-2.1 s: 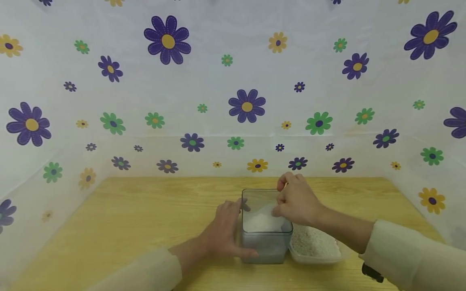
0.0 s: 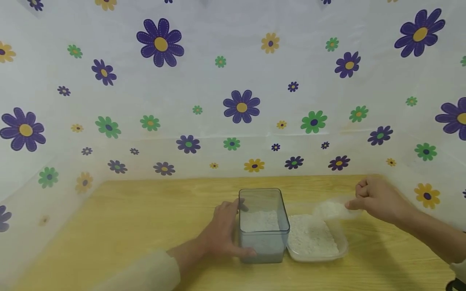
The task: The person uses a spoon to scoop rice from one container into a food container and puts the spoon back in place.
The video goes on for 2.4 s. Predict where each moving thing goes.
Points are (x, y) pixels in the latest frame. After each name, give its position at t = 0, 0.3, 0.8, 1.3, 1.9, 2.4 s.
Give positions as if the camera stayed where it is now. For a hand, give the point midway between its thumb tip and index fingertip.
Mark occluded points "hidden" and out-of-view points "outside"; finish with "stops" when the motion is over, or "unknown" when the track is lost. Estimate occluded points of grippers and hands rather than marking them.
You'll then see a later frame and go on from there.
translucent plastic scoop: (335, 210) (336, 223) (337, 225) (338, 227) (334, 225) (336, 218)
left hand: (242, 219) (243, 218) (242, 219) (243, 219) (243, 219) (231, 220)
right hand: (342, 199) (343, 209) (338, 211) (339, 215) (333, 212) (335, 208)

